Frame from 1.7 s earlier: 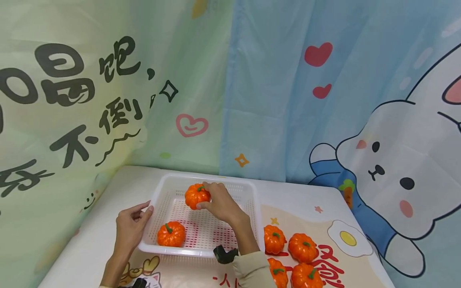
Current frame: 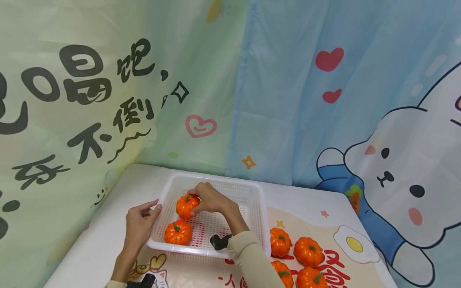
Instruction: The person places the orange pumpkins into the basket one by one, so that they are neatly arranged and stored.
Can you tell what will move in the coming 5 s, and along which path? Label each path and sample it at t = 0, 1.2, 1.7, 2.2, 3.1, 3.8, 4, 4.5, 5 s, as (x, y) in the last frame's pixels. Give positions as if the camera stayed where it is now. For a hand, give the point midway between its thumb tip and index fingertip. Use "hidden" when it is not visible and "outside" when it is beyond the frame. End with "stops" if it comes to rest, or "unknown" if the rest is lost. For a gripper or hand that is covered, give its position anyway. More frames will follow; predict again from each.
right hand: (196, 203) (195, 206) (198, 204) (204, 200) (224, 203) (241, 207) (248, 208) (263, 211) (276, 214)

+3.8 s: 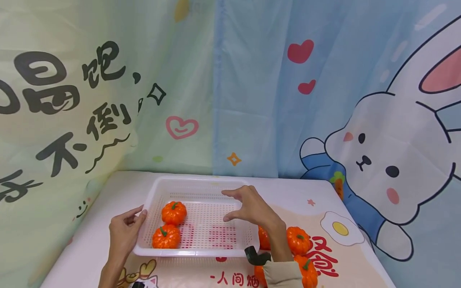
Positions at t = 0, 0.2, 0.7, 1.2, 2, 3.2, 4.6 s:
small orange pumpkin: (265, 237) (265, 237) (265, 237) (265, 237) (265, 237) (269, 234) (271, 228)
right hand: (227, 204) (234, 204) (250, 206) (262, 207) (269, 223) (271, 229) (274, 225)

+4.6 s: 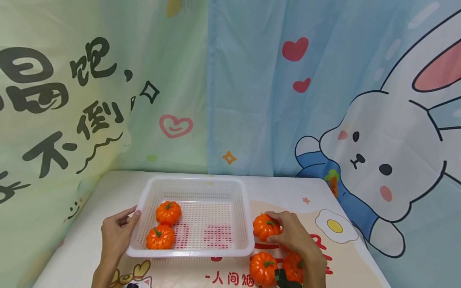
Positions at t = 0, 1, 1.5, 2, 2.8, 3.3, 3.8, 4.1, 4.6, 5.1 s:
small orange pumpkin: (266, 227) (267, 224) (264, 223) (260, 222) (237, 219) (225, 223) (215, 227) (209, 230) (202, 232) (197, 234)
right hand: (269, 224) (272, 221) (270, 220) (264, 219) (242, 217) (230, 220) (222, 225) (215, 227) (209, 229) (203, 232)

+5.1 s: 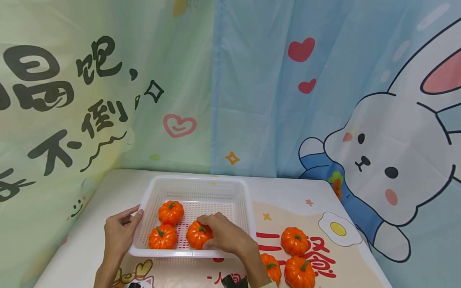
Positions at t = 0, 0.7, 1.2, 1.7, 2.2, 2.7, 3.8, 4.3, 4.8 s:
right hand: (206, 233) (202, 234) (200, 236) (200, 236) (201, 235) (201, 236) (220, 224) (239, 219) (260, 217)

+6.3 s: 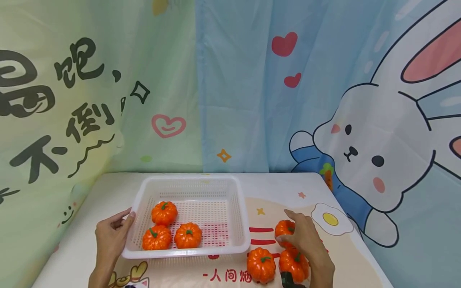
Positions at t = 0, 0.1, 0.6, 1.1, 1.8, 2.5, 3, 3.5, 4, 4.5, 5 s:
small orange pumpkin: (287, 232) (287, 232) (287, 232) (287, 232) (287, 230) (286, 226) (283, 225) (280, 223) (279, 221) (275, 218) (269, 216)
right hand: (285, 221) (285, 221) (289, 223) (290, 226) (290, 225) (290, 222) (287, 221) (284, 219) (282, 217) (278, 215) (273, 213)

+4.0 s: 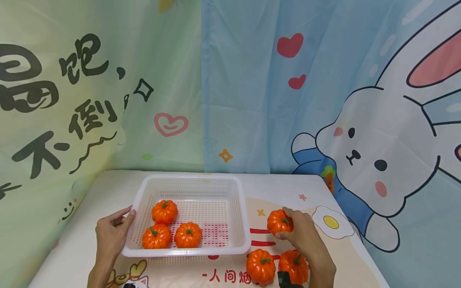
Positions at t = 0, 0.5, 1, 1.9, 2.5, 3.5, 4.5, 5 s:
small orange pumpkin: (280, 223) (277, 220) (271, 218) (260, 213) (251, 212) (225, 208) (204, 205) (199, 205)
right hand: (282, 219) (279, 216) (274, 215) (263, 211) (253, 209) (228, 206) (208, 204) (204, 203)

